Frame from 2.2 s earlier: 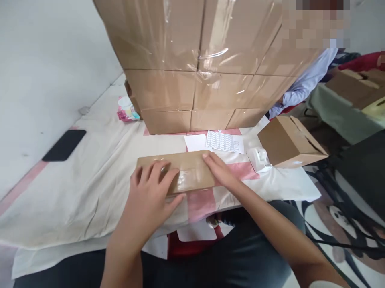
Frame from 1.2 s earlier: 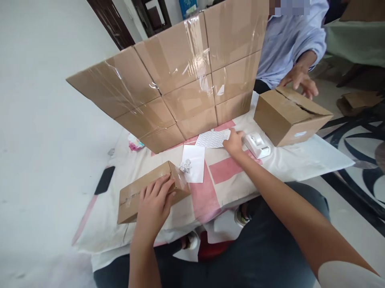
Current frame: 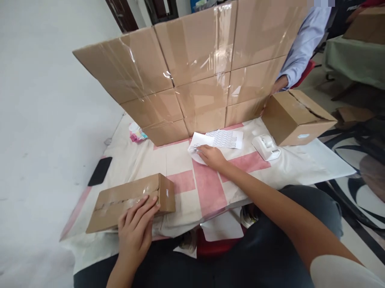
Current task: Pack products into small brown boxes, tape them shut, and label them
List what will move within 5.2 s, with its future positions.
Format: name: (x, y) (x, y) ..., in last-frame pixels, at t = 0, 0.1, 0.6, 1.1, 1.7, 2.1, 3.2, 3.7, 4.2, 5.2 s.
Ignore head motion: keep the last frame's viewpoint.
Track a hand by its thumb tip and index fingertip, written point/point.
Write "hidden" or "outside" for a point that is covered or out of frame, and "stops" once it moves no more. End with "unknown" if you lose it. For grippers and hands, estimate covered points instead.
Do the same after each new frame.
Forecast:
long taped brown box: (131, 203) (129, 198) (134, 198) (140, 195) stops
sheet of small labels: (225, 139) (225, 139) (225, 139) (225, 139) (221, 139) (219, 137) (203, 187) (201, 187) (211, 192) (210, 199)
white paper with clump of used stickers: (199, 147) (199, 149) (200, 152) (200, 151) (191, 146) stops
left hand: (147, 215)/(158, 205) (148, 212)/(159, 202) (157, 210)/(163, 202) (211, 187)/(215, 181) (206, 165)/(202, 159) (213, 170)/(213, 163) (210, 208)/(198, 190) (207, 212)/(198, 188) (214, 210)/(211, 190) (203, 204)/(205, 199)
right hand: (199, 153)/(196, 149) (200, 152)/(198, 149) (204, 153)/(202, 150) (205, 153)/(199, 153) (234, 148)/(235, 139) (230, 143)/(235, 131) (199, 201)/(202, 207) (200, 209)/(199, 215) (219, 207)/(216, 210) (214, 209)/(213, 208)

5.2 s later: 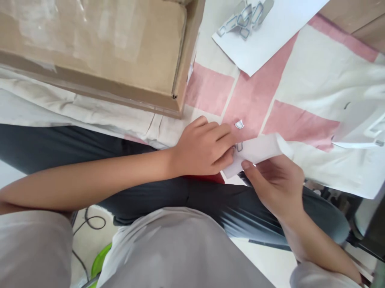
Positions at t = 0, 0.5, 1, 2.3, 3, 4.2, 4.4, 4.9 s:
sheet of small labels: (256, 152) (268, 136) hidden (319, 53) (323, 42) (333, 60) stops
left hand: (230, 148)/(233, 142) (226, 141)/(222, 149) (220, 148)/(218, 155) (220, 153)/(216, 157) (223, 148)/(219, 154) (191, 170)/(189, 164) (189, 171)/(185, 166) (187, 170)/(184, 165)
right hand: (243, 163)/(245, 162) (270, 146)/(274, 146) unknown

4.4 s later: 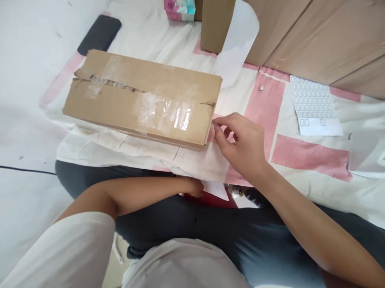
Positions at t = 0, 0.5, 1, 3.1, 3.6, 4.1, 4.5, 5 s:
long taped brown box: (143, 98) (143, 98) (143, 98) (158, 107) (162, 111) stops
small crumpled sticker: (249, 155) (249, 155) (249, 155) (249, 155) (288, 138) (328, 121) hidden hidden
left hand: (202, 200)/(198, 194) (201, 199)/(198, 193) (201, 199)/(198, 193) (175, 112)/(167, 69) (213, 199)/(214, 203) (216, 190)/(220, 193) (212, 191)/(218, 192) (213, 189)/(216, 190)
right hand: (221, 129)/(211, 128) (216, 128)/(208, 125) (215, 129)/(208, 128) (221, 188)/(210, 180) (269, 147)/(264, 152) (331, 120)/(336, 128) (311, 126)/(317, 127) (313, 127)/(313, 129)

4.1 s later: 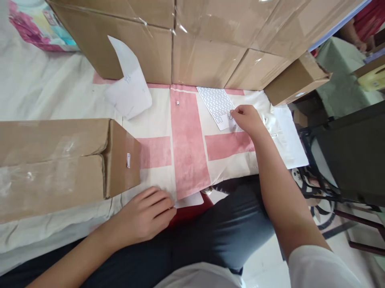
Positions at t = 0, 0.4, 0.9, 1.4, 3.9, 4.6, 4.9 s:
pink and teal wipes pack: (39, 26) (39, 26) (39, 26) (39, 26) outside outside hidden
left hand: (169, 213)/(175, 213) (168, 215)/(174, 212) (169, 211)/(172, 211) (170, 210)/(172, 212) (51, 25)/outside outside unknown
right hand: (231, 113)/(235, 118) (224, 120)/(228, 120) (225, 120)/(226, 122) (234, 108)/(229, 109) outside outside unknown

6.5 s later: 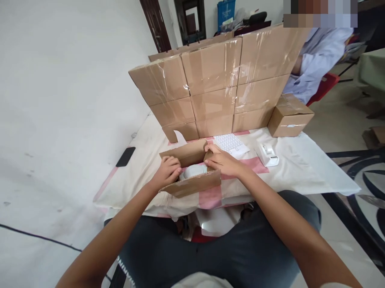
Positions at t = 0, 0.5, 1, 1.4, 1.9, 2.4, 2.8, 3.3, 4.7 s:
left hand: (184, 169)/(182, 174) (164, 182)/(183, 171) (194, 187)/(195, 168) (193, 185)/(195, 169) (193, 184)/(195, 169) (192, 184)/(194, 169) (192, 184)/(194, 171) stops
right hand: (204, 161)/(206, 169) (209, 176)/(210, 166) (222, 158)/(228, 154) (278, 150)/(279, 157) (272, 147)/(273, 154) (275, 145)/(272, 155) (273, 146)/(273, 155) (271, 148)/(274, 153) (273, 160)/(286, 168)

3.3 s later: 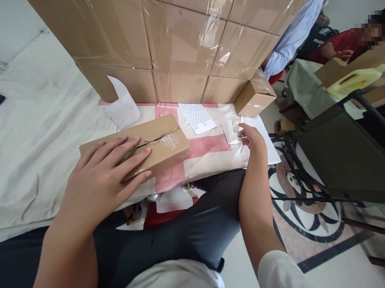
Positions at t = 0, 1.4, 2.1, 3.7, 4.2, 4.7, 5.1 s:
small brown box with flaps: (140, 150) (137, 148) (136, 149) (166, 148) (162, 140) (149, 164) (147, 160)
right hand: (239, 125)/(239, 131) (240, 137)/(249, 146) (237, 138)/(248, 146) (193, 157)/(208, 169) (185, 173)/(200, 178) (208, 126)/(213, 141) (176, 149)/(173, 120)

